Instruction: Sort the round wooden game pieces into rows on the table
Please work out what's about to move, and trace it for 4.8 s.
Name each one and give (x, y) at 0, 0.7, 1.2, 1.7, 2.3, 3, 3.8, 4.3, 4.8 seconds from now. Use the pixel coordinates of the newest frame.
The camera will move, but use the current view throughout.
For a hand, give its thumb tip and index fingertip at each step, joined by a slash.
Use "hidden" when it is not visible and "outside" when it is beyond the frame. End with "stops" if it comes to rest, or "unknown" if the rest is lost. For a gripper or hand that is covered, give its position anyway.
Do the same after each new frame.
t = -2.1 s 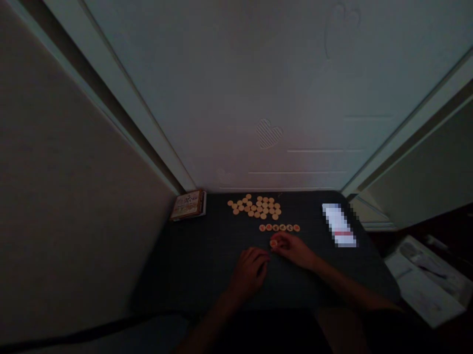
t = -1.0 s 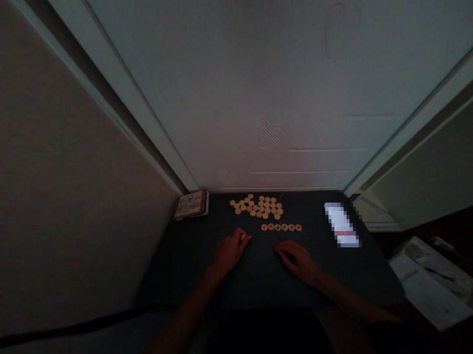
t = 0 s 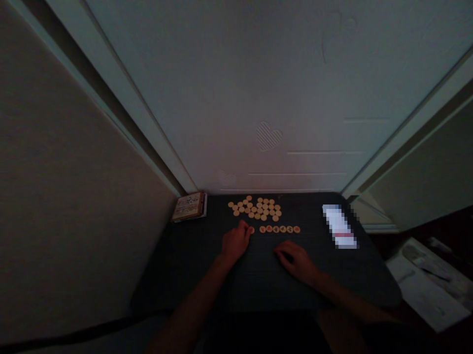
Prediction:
round wooden piece with dark character: (251, 215) (251, 215) (244, 222) (248, 235) (260, 240) (276, 247) (278, 257) stops
left hand: (251, 230)/(247, 230) (253, 226)/(251, 223) (243, 233)/(246, 224) (250, 240)/(251, 236) (266, 255)/(272, 250) (272, 260)/(280, 253) (279, 259)/(273, 262) (281, 257)/(272, 261) (279, 252)/(277, 268)
right hand: (280, 255)/(273, 254) (280, 253)/(274, 251) (280, 252)/(274, 250) (280, 252)/(274, 250) (279, 255)/(273, 253) (277, 260)/(275, 257) (276, 263)/(280, 263) stops

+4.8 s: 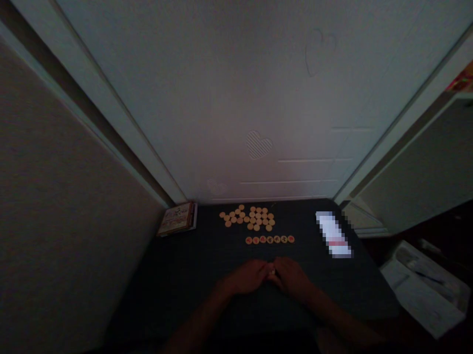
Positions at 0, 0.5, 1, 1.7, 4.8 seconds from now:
round wooden piece with dark character: (272, 271) (271, 269) (271, 270) (234, 243) (241, 241)
left hand: (273, 265)/(271, 283) (269, 272)/(269, 279) (272, 267)/(269, 281) (234, 244)/(232, 248) unknown

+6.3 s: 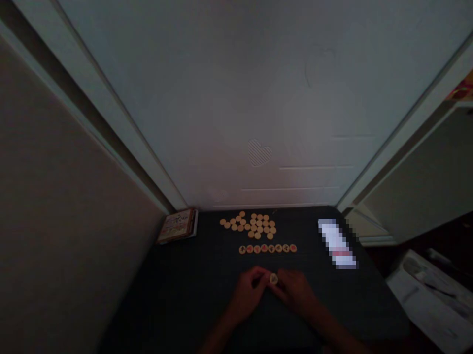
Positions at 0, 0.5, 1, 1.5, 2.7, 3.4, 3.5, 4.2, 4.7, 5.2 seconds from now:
round wooden piece with dark character: (273, 279) (272, 277) (272, 278) (263, 275) (234, 253) (235, 253) (235, 253) (236, 250) stops
round wooden piece with red character: (273, 230) (273, 230) (273, 230) (273, 230) (273, 230) (272, 232) (272, 232) (284, 226) (291, 226) (300, 235)
left hand: (270, 274)/(272, 279) (272, 276)/(273, 276) (272, 277)/(274, 273) (266, 274)/(267, 271) (230, 248)/(231, 248) (234, 258)/(233, 254) (234, 258)/(234, 254) (234, 256)/(234, 253) (234, 255)/(234, 246) (235, 256)/(238, 249)
right hand: (271, 284)/(278, 287) (271, 283)/(276, 284) (272, 282)/(275, 281) (273, 282)/(272, 281) (279, 257)/(274, 231) (277, 258)/(271, 231) (278, 257)/(272, 231) (289, 250)/(284, 225) (302, 237)/(291, 227) (303, 239)/(297, 235)

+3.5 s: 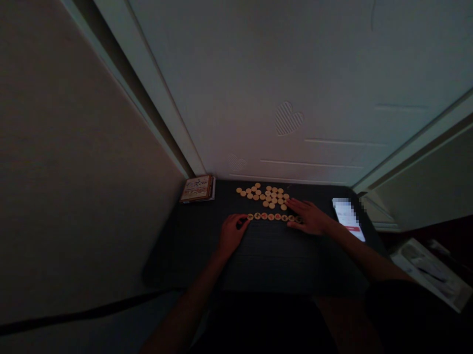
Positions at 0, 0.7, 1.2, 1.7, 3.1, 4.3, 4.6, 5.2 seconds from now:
round wooden piece with red character: (287, 203) (298, 199) (305, 201) (312, 209) (291, 232) (277, 242) (272, 238) (244, 220)
left hand: (249, 221)/(249, 219) (249, 220)/(249, 218) (249, 219)/(249, 211) (250, 220)/(253, 215) (261, 229)/(263, 229) (275, 247)/(277, 240) (270, 244)/(272, 236) (245, 226)/(246, 219)
right hand: (290, 225)/(286, 202) (300, 220)/(297, 199) (313, 211)/(303, 201) (314, 213)/(309, 209) (293, 236)/(292, 237) (279, 251)/(277, 242) (283, 246)/(278, 240) (283, 241)/(278, 240)

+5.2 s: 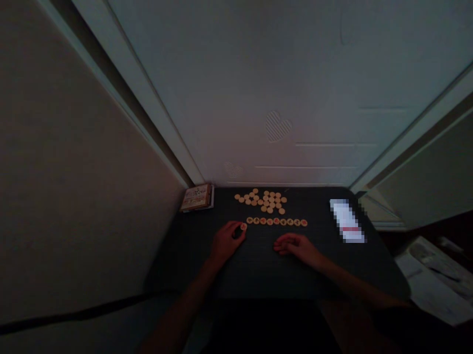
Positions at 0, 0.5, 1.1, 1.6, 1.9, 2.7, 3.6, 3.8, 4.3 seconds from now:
round wooden piece with red character: (284, 200) (284, 200) (284, 200) (284, 198) (289, 200) (298, 206) (305, 207) (302, 209) (293, 220)
left hand: (244, 231)/(245, 225) (241, 226)/(243, 220) (242, 225)/(244, 219) (244, 227)/(243, 218) (243, 226)/(243, 217) (247, 226)/(242, 217) (242, 222)/(237, 211) stops
right hand: (282, 245)/(278, 244) (280, 241)/(276, 243) (286, 214)/(281, 214) (294, 210)/(282, 200) (295, 207)/(287, 202) (302, 209)/(296, 207) (306, 208)/(304, 208) (302, 213)/(301, 210) (292, 227)/(291, 223)

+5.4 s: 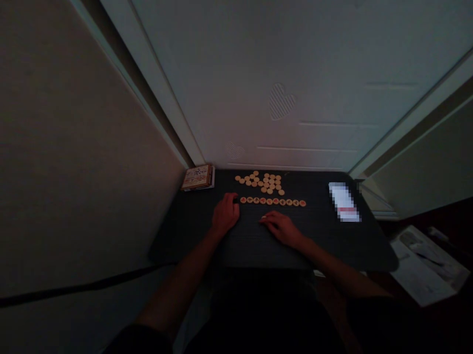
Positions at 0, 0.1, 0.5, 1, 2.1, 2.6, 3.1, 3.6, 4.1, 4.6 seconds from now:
round wooden piece with red character: (264, 216) (263, 215) (262, 219) (248, 218) (234, 199) stops
round wooden game piece: (238, 178) (238, 178) (238, 178) (238, 178) (238, 178) (238, 178) (237, 177) (232, 175) (265, 198) (264, 202)
left hand: (234, 204)/(238, 195) (235, 204)/(238, 195) (235, 205)/(238, 194) (242, 221)/(247, 215) (235, 204)/(238, 200) (234, 204)/(238, 198) (231, 184)/(238, 176) (236, 175)/(236, 172) (263, 196)/(267, 196) (263, 197)/(266, 197)
right hand: (266, 224)/(258, 223) (267, 224)/(258, 221) (271, 235)/(262, 221) (260, 238)/(250, 222) (257, 233)/(249, 223) (259, 230)/(254, 230) (266, 224)/(264, 232) (270, 216)/(269, 226) (267, 206)/(267, 196) (267, 207)/(263, 197)

